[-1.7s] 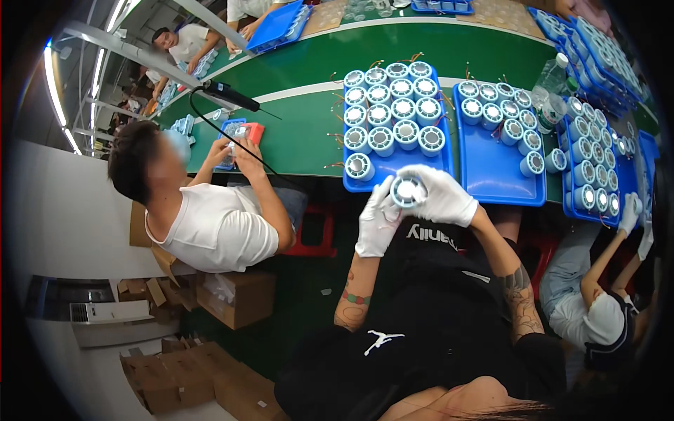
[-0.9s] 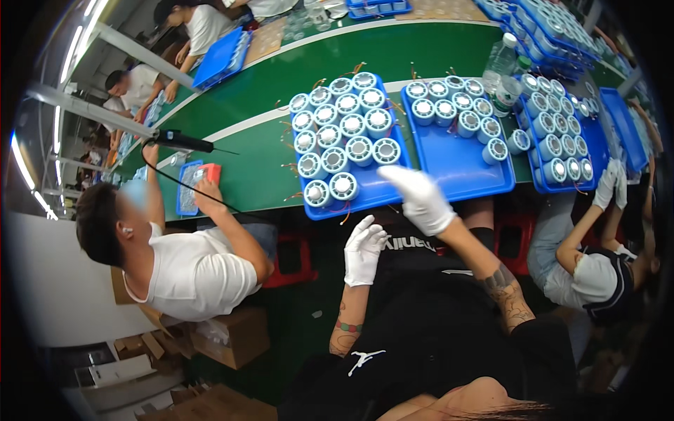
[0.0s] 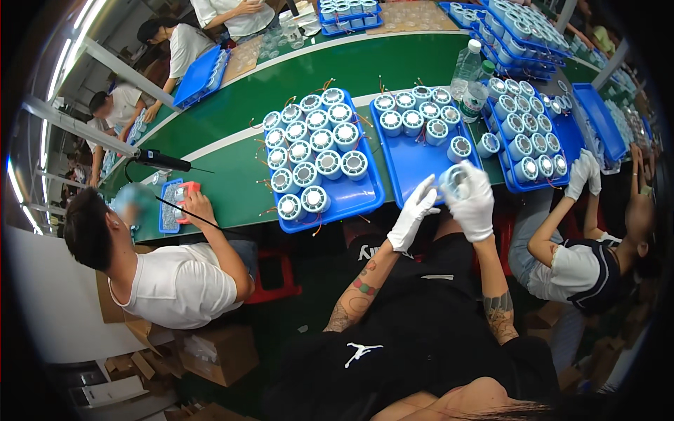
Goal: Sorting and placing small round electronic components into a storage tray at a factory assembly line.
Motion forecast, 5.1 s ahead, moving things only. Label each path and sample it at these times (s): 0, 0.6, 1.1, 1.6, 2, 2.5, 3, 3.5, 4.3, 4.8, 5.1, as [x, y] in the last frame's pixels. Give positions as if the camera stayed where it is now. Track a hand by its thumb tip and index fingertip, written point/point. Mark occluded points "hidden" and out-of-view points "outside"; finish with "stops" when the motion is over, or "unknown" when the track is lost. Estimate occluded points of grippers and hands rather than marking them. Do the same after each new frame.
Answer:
light blue round component: [455, 182] [413, 223] [412, 213] [398, 206] [396, 204] [397, 210] [397, 216] [365, 209] [338, 198] [338, 192] [342, 192]
blue plastic tray: [197, 75] [197, 75] [197, 75] [197, 75] [197, 75] [197, 75] [197, 75] [197, 75] [301, 117] [302, 113] [308, 113]
left hand: [431, 192]/[437, 182] [407, 200]/[426, 188] [400, 194]/[418, 179] [393, 195]/[406, 180] [408, 194]/[412, 180] [391, 196]/[402, 187] [383, 208]/[394, 192] [346, 230]/[339, 210] [310, 170]/[313, 163] [315, 170]/[319, 164] [313, 173]/[318, 166]
right hand: [455, 181]/[473, 163] [411, 202]/[410, 180] [406, 192]/[399, 182] [394, 194]/[393, 193] [395, 194]/[392, 186] [400, 191]/[399, 188] [401, 190]/[395, 178] [373, 219]/[360, 197] [347, 204]/[336, 179] [355, 200]/[343, 182] [425, 167]/[419, 153]

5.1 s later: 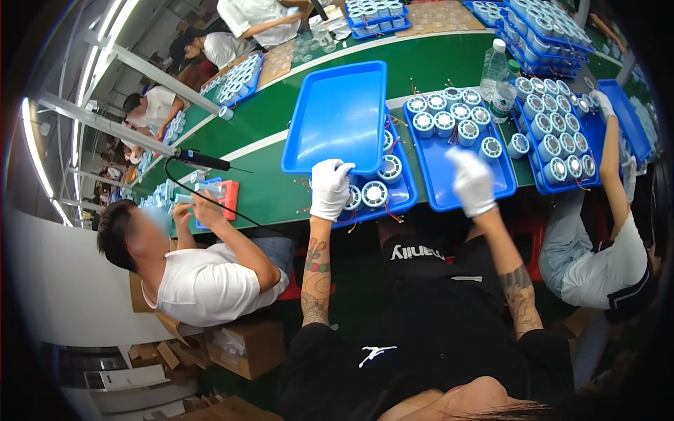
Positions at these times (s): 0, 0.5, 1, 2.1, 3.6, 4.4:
light blue round component: [490, 149] [485, 146] [498, 160] [440, 203] [446, 214] [408, 189]
blue plastic tray: [337, 119] [334, 134] stops
left hand: [344, 178]/[349, 171] [326, 197]/[333, 188] [368, 235]/[363, 215] [434, 196]/[447, 180] [433, 206]/[444, 192] [422, 237]/[407, 211]
right hand: [453, 169]/[446, 155] [482, 155]/[494, 136] [485, 169]/[499, 154] [445, 200]/[440, 179] [439, 186]/[438, 191] [417, 200]/[398, 175]

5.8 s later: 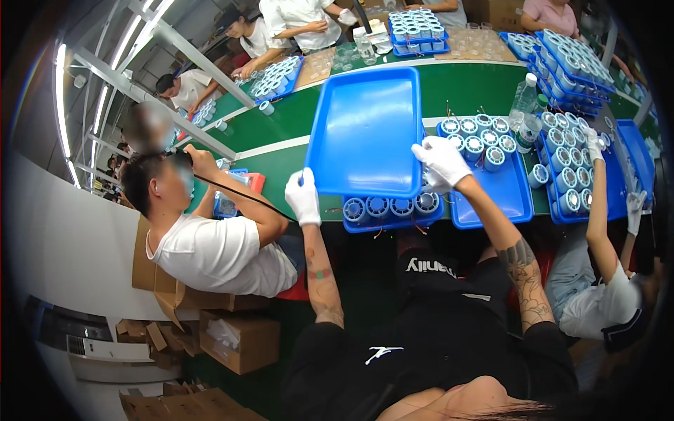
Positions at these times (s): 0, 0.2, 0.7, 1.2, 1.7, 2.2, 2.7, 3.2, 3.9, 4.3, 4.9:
light blue round component: [494, 159] [494, 159] [494, 159] [494, 159] [491, 156] [494, 175] [503, 174] [506, 190] [524, 176] [514, 183] [509, 195]
blue plastic tray: [366, 133] [373, 156] [386, 169] [387, 165] stops
white wiping cloth: [434, 181] [447, 202] [451, 208] [453, 201] [473, 203] [493, 204] [511, 205] [514, 218] [525, 206] [520, 211] [520, 213]
left hand: [310, 172]/[308, 175] [322, 206]/[323, 210] [336, 212]/[337, 216] [336, 213]/[336, 212] [381, 227]/[380, 217] [376, 224]/[374, 216] [455, 248]/[465, 241] [457, 251]/[469, 244] [449, 250]/[460, 244] [461, 247]/[473, 240] [452, 248]/[463, 241]
right hand: [417, 151]/[427, 162] [428, 168]/[439, 175] [436, 178]/[444, 187] [442, 168]/[447, 178] [486, 156]/[496, 151] [492, 175]/[502, 174] [504, 173]/[510, 173] [505, 190]/[513, 192] [522, 176]/[528, 175] [513, 183]/[519, 185] [507, 188]/[514, 196]

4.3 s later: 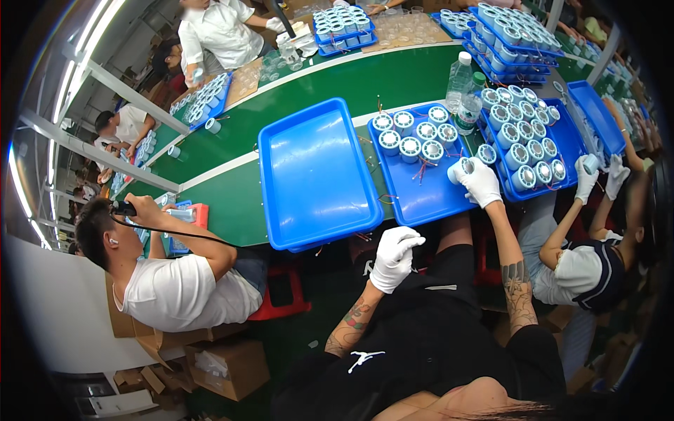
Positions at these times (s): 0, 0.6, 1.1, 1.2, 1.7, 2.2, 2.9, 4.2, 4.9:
light blue round component: [460, 171] [457, 182] [446, 211] [437, 216] [435, 228] [428, 240] [426, 234] [428, 222] [318, 133]
white wiping cloth: [472, 197] [472, 198] [445, 243] [450, 250] [449, 251] [447, 252] [441, 243] [423, 190] [335, 163]
left hand: [412, 248]/[423, 240] [403, 249]/[413, 242] [429, 211]/[434, 201] [432, 205]/[441, 196] [424, 208]/[443, 199] [419, 223]/[439, 211] [415, 214]/[429, 199] [411, 211]/[426, 196] [332, 212]/[323, 189]
right hand: [460, 171]/[467, 170] [454, 176]/[464, 182] [441, 214]/[451, 194] [442, 213]/[446, 197] [444, 202]/[445, 184] [413, 214]/[405, 195] [411, 201]/[408, 183] [424, 173]/[419, 189] [320, 155]/[319, 125]

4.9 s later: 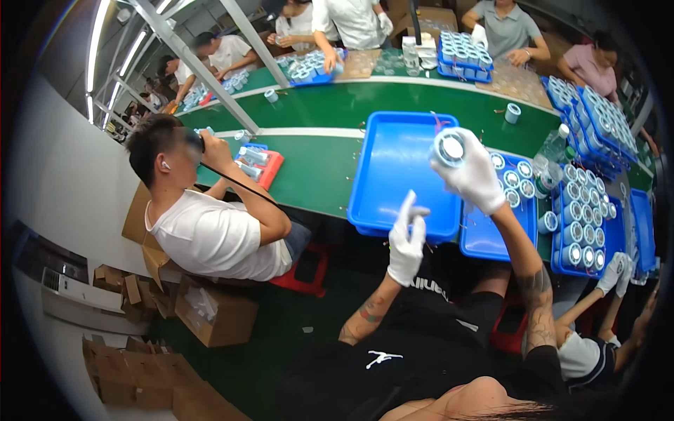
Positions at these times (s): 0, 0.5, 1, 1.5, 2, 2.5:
light blue round component: [450, 148] [382, 121] stops
white wiping cloth: [447, 179] [396, 152] [420, 167] [534, 202] hidden hidden
left hand: [424, 220]/[422, 196] [429, 241]/[434, 228] [425, 246]/[435, 234] [415, 250]/[427, 240] [406, 248]/[417, 240] [408, 249]/[420, 240]
right hand: [437, 166]/[446, 140] [375, 131]/[384, 123] [426, 151]/[422, 142] [547, 198]/[545, 187] [566, 143]/[564, 137] [561, 156]/[561, 152]

